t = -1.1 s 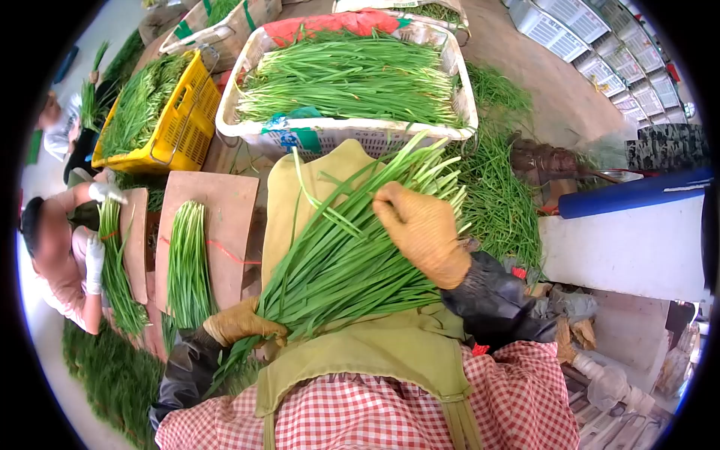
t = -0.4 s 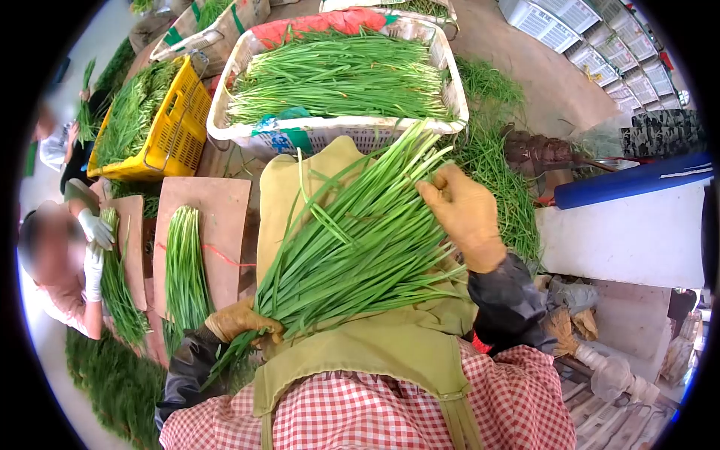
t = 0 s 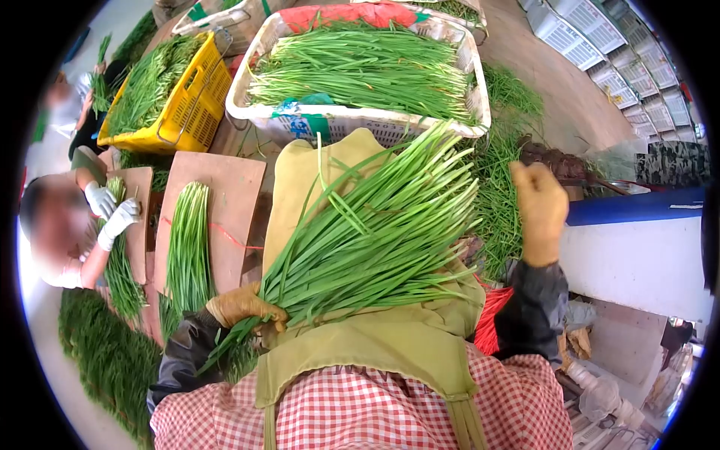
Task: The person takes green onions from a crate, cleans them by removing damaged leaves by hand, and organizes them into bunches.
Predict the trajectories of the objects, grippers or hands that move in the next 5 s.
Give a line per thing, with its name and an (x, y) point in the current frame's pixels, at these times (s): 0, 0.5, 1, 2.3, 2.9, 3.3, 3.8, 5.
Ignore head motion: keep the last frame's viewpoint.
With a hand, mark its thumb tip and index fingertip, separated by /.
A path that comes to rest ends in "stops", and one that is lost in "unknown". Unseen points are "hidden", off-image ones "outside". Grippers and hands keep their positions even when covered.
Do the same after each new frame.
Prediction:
large loose bunch of green onions: (366, 234) (364, 235) (364, 233) (377, 225) (373, 224) (363, 212) stops
left hand: (285, 317)/(287, 318) (284, 322)/(286, 318) (279, 317)/(282, 319) (277, 308)/(280, 315) (277, 308)/(281, 312) (266, 296)/(268, 302) (265, 301)/(266, 314) (285, 301)/(289, 305)
right hand: (507, 170)/(517, 180) (562, 164)/(550, 170) (465, 145)/(451, 148) (528, 157)/(519, 169) (496, 138)/(488, 146) (482, 149)/(481, 152) (495, 217)/(489, 212) (448, 179)/(460, 176)

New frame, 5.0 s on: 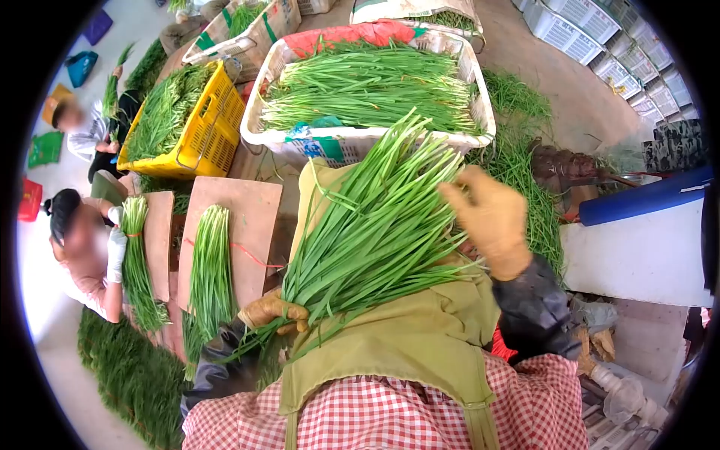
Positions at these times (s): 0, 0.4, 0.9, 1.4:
right hand: (449, 189)/(462, 185) (345, 219)/(352, 221) (462, 160)/(468, 149) (414, 156)/(410, 146)

